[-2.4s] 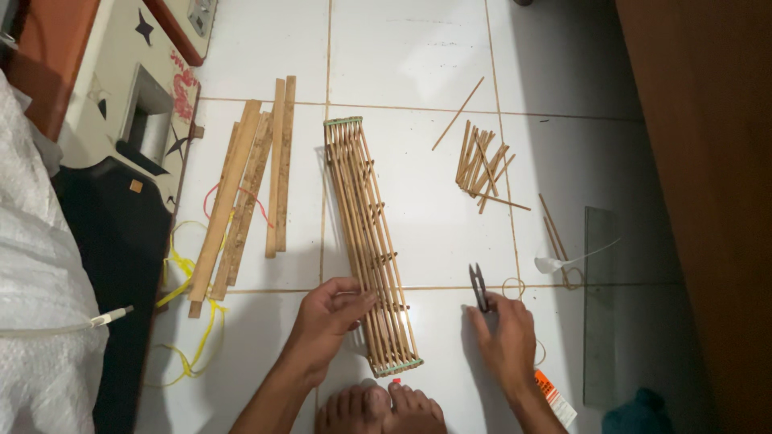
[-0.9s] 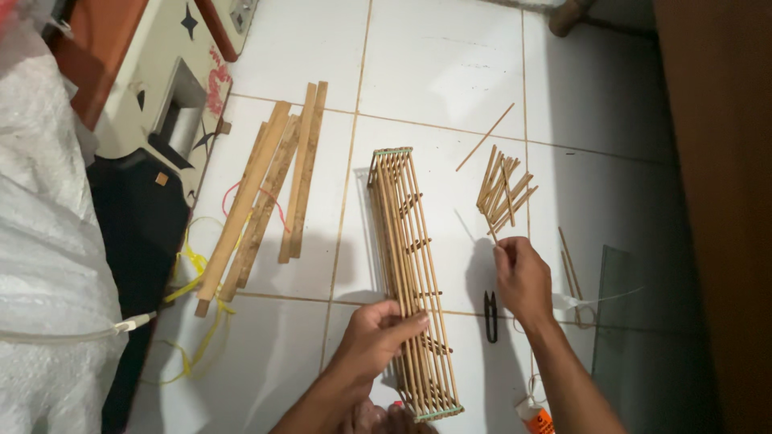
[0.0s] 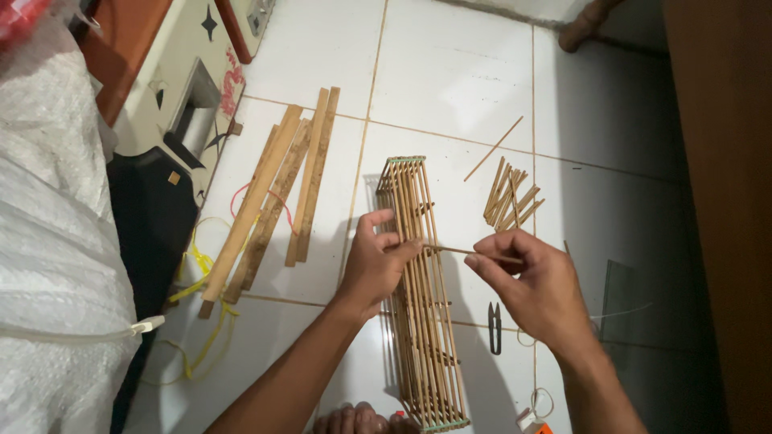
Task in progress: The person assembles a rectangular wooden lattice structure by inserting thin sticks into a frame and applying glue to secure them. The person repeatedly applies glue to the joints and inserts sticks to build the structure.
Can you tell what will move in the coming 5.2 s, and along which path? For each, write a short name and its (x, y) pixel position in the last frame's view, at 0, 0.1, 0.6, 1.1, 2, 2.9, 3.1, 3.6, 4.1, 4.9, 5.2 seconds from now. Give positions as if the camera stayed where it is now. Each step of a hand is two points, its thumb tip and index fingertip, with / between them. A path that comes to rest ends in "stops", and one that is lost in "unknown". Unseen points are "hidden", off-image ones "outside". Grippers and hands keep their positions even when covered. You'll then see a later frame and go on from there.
rectangular wooden lattice frame: (419, 285) (419, 284) (416, 281) (415, 280) (438, 284) (437, 283) (439, 283) (433, 282) (439, 282) stops
thin wooden stick: (473, 253) (465, 238) (460, 185) (427, 192) (439, 208) (440, 207) (440, 209) (427, 212) (435, 212) stops
left hand: (419, 242)/(390, 216) (419, 241)/(392, 215) (423, 220)/(420, 211) (386, 212)/(403, 208) (424, 236)/(415, 212) (425, 234)/(424, 225) (423, 235)/(424, 226) (403, 228)/(405, 219) (404, 227)/(407, 219) (403, 233)/(381, 211) (402, 234)/(385, 212)
right hand: (472, 259)/(476, 252) (476, 244)/(473, 235) (473, 175)/(471, 179) (425, 180)/(432, 179) (462, 194)/(463, 193) (462, 191)/(466, 192) (462, 193)/(463, 195) (447, 202)/(447, 209) (473, 197)/(476, 195) (460, 207)/(460, 206) (461, 207)/(461, 206)

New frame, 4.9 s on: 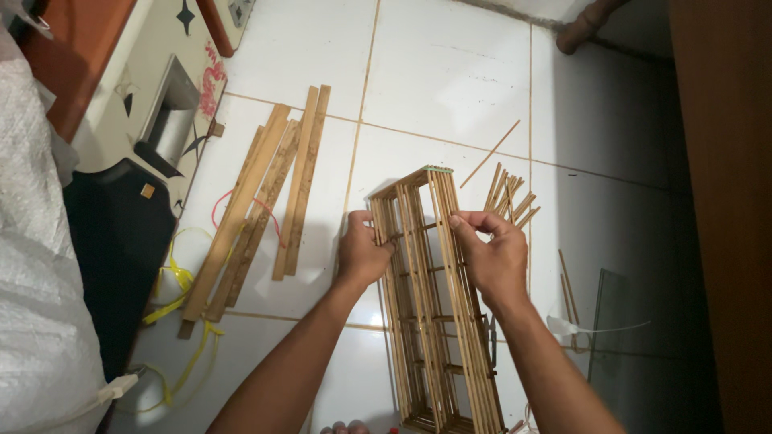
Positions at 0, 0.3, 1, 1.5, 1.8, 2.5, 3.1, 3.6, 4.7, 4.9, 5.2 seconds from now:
rectangular wooden lattice frame: (431, 300) (431, 300) (418, 298) (409, 296) stops
left hand: (393, 242)/(371, 218) (393, 243)/(375, 220) (384, 240)/(386, 230) (369, 236)/(372, 232) (373, 241)/(372, 231) (366, 236)/(366, 207) (396, 236)/(400, 221) (403, 236)/(404, 222) stops
right hand: (456, 221)/(455, 219) (456, 220)/(456, 218) (430, 225)/(432, 227) (424, 238)/(419, 223) (406, 239)/(402, 224) (406, 232)/(403, 224) (406, 234)/(402, 223) (427, 233)/(423, 204) (520, 316)/(527, 314) (541, 344)/(571, 365) (548, 342)/(581, 345)

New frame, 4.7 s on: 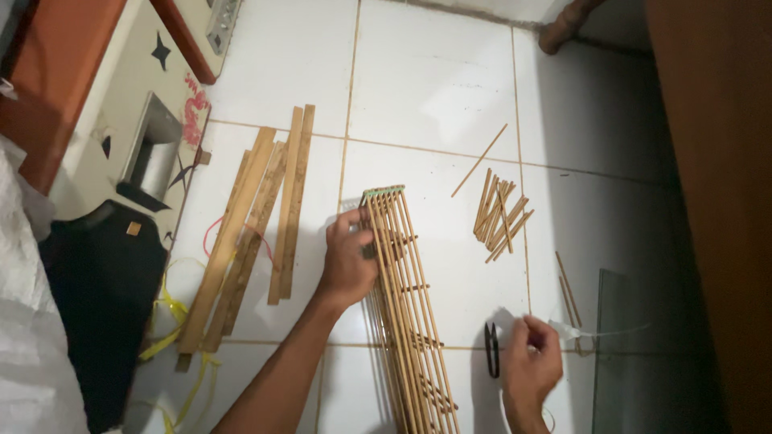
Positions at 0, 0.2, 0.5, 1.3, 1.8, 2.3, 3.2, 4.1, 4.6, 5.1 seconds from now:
small white glue bottle: (564, 330) (564, 330) (564, 330) (558, 329) (544, 294) (513, 287) (509, 285) stops
right hand: (518, 324)/(526, 321) (543, 350)/(575, 369) (550, 347)/(584, 348) (554, 326)/(564, 327) (547, 296)/(559, 277) (524, 290)/(531, 269) (518, 286)/(526, 269) stops

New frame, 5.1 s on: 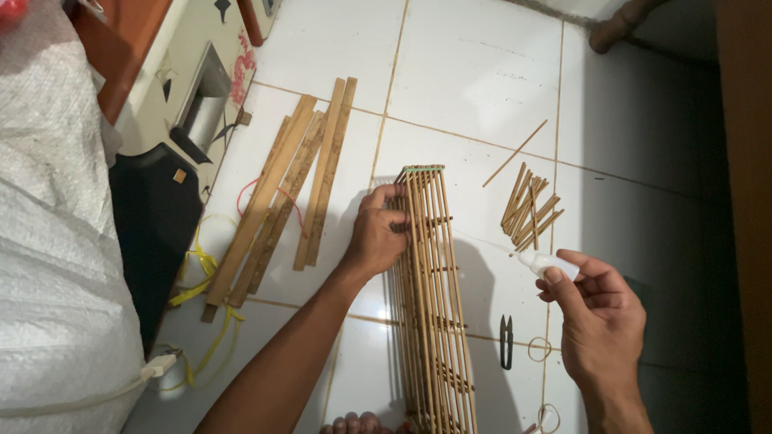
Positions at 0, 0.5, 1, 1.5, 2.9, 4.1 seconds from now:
small white glue bottle: (550, 266) (553, 266) (554, 266) (554, 267) (554, 294) (558, 300)
left hand: (418, 233)/(414, 228) (418, 234)/(416, 227) (417, 235)/(416, 227) (419, 235)/(417, 226) (380, 293)/(375, 281) (386, 315)/(386, 306)
right hand: (552, 274)/(560, 257) (554, 273)/(562, 257) (555, 275)/(563, 258) (555, 275)/(563, 258) (543, 292)/(552, 288) (515, 267)/(516, 252)

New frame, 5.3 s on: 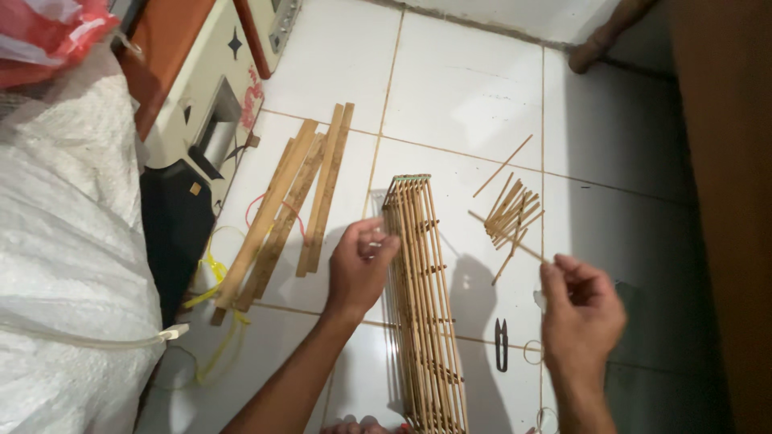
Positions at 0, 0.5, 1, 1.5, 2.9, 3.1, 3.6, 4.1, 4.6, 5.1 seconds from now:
rectangular wooden lattice frame: (421, 299) (421, 300) (422, 301) (424, 301) (432, 305) (431, 306) (434, 308) (436, 307) (436, 308) (445, 306)
thin wooden stick: (511, 239) (466, 227) (459, 219) (439, 207) (443, 213) (441, 215) (430, 229) (434, 229) (427, 235) (431, 237)
left hand: (393, 242)/(380, 223) (415, 241)/(393, 209) (415, 240)/(399, 213) (419, 238)/(416, 222) (404, 243)/(394, 218) (418, 254)/(397, 229) (416, 260)/(406, 240) (421, 260)/(409, 242) (419, 261)/(409, 241) (400, 265)/(383, 236)
right hand: (547, 267)/(555, 262) (515, 229)/(517, 222) (499, 212)/(503, 206) (457, 192)/(465, 176) (455, 205)/(460, 203) (452, 205)/(459, 205) (437, 220)/(445, 217) (462, 218)/(464, 213) (445, 226)/(449, 219) (461, 225)/(467, 222)

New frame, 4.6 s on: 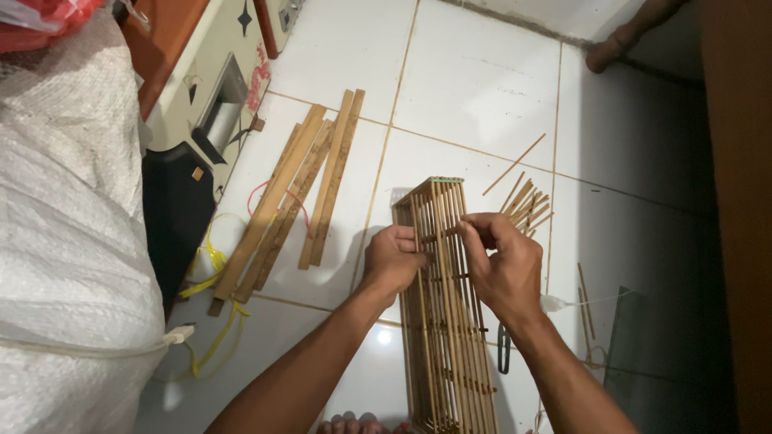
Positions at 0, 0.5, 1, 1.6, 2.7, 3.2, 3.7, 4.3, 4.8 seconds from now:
thin wooden stick: hidden hidden hidden hidden hidden hidden hidden (517, 250) (531, 239)
left hand: (428, 258)/(419, 237) (407, 260)/(391, 229) (410, 260)/(397, 231) (410, 261)/(405, 231) (411, 253)/(397, 236) (407, 250)/(397, 228) (397, 248)/(396, 246) (407, 253)/(402, 244) (398, 247)/(399, 228)
right hand: (463, 226)/(467, 220) (478, 226)/(485, 223) (463, 233)/(469, 226) (463, 232)/(471, 229) (462, 236)/(483, 215) (464, 235)/(473, 228) (487, 224)/(481, 225) (507, 266)/(516, 274) (538, 239)/(531, 226)

